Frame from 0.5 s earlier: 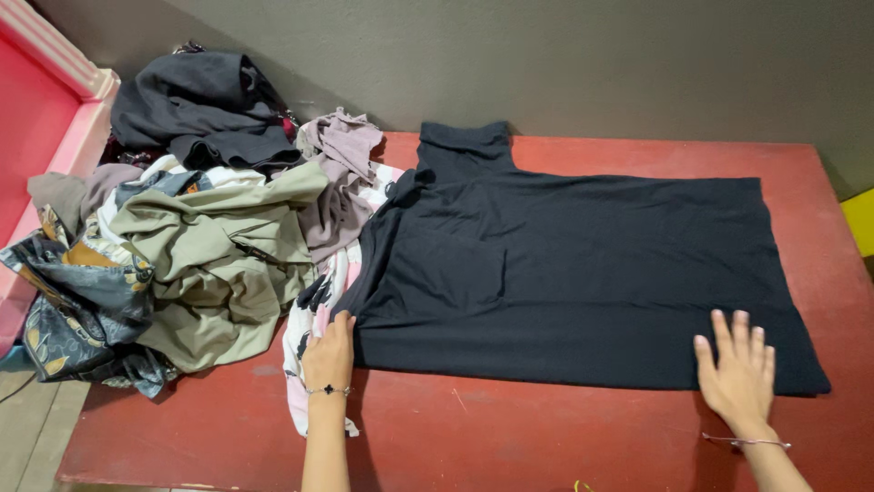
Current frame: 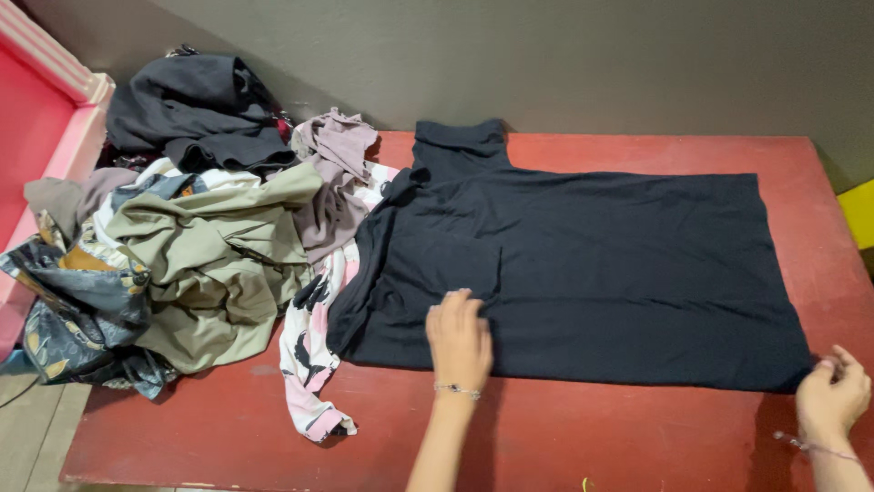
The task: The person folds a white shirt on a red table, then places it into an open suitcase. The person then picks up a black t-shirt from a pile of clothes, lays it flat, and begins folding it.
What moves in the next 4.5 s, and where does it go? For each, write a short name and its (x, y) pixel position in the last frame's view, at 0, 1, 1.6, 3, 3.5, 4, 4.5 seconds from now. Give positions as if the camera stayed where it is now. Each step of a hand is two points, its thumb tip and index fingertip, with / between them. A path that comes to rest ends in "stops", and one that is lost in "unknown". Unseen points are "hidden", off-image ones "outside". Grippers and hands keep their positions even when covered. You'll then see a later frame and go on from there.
left hand: (479, 323)/(474, 302) (645, 358)/(640, 312) (644, 355)/(639, 309) (650, 371)/(642, 310) (649, 371)/(641, 310) (651, 370)/(643, 312) (500, 335)/(486, 294)
right hand: (818, 351)/(826, 344) (758, 325)/(767, 307) (767, 316)/(778, 329) (751, 334)/(758, 306) (687, 324)/(709, 292) (702, 330)/(723, 300) (699, 319)/(720, 287)

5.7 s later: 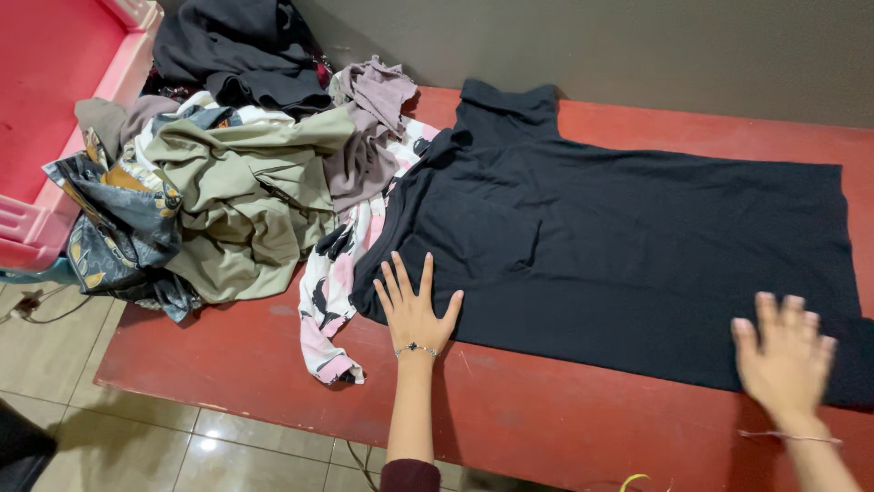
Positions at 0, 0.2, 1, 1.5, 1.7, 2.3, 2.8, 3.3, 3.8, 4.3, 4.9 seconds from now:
black t-shirt: (608, 253) (608, 253) (608, 253) (612, 260) (615, 260) (619, 266) (627, 275) (568, 268) (560, 267) (563, 269) (581, 270)
left hand: (458, 293)/(427, 252) (456, 292)/(425, 252) (453, 291)/(422, 253) (461, 306)/(423, 264) (515, 285)/(487, 244) (545, 283)/(527, 244) (426, 311)/(418, 284) (418, 314)/(407, 296) (415, 318)/(405, 309) (414, 326)/(404, 314) (414, 325)/(403, 318)
right hand: (733, 322)/(763, 292) (770, 329)/(806, 304) (668, 325)/(688, 286) (786, 337)/(820, 311) (699, 310)/(737, 288) (784, 298)/(806, 268) (669, 260)/(687, 226) (493, 256)/(465, 229) (484, 248)/(467, 234) (487, 251)/(467, 239) (568, 338)/(552, 324)

